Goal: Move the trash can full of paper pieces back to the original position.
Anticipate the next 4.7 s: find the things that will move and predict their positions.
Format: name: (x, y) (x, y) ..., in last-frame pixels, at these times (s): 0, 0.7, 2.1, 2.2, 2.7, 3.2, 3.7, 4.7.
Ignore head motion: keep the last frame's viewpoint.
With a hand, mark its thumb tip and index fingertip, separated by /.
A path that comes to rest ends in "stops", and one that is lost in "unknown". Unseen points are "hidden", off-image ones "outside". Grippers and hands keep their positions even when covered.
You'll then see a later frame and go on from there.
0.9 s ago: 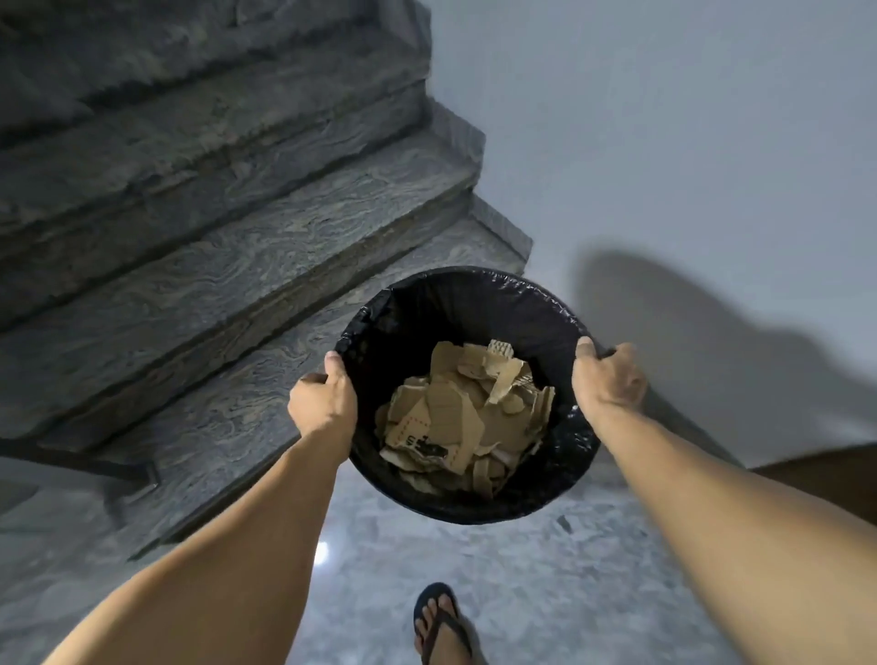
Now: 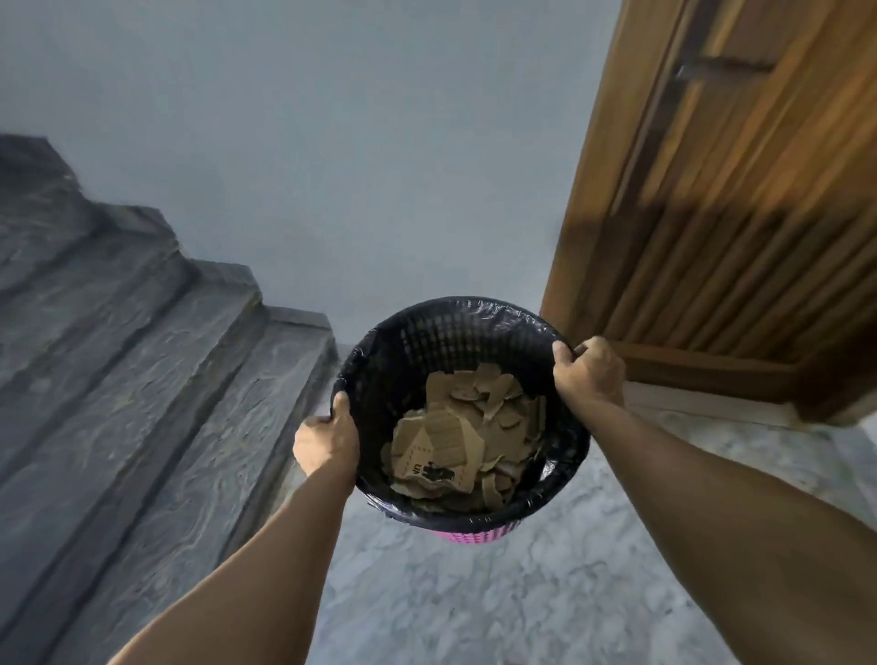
pink trash can with black liner and cardboard pieces: (462, 414) (653, 630) hidden hidden hidden hidden hidden hidden
left hand: (339, 394)/(346, 431) (505, 485)/(488, 516) unknown
right hand: (560, 342)/(576, 355) outside unknown

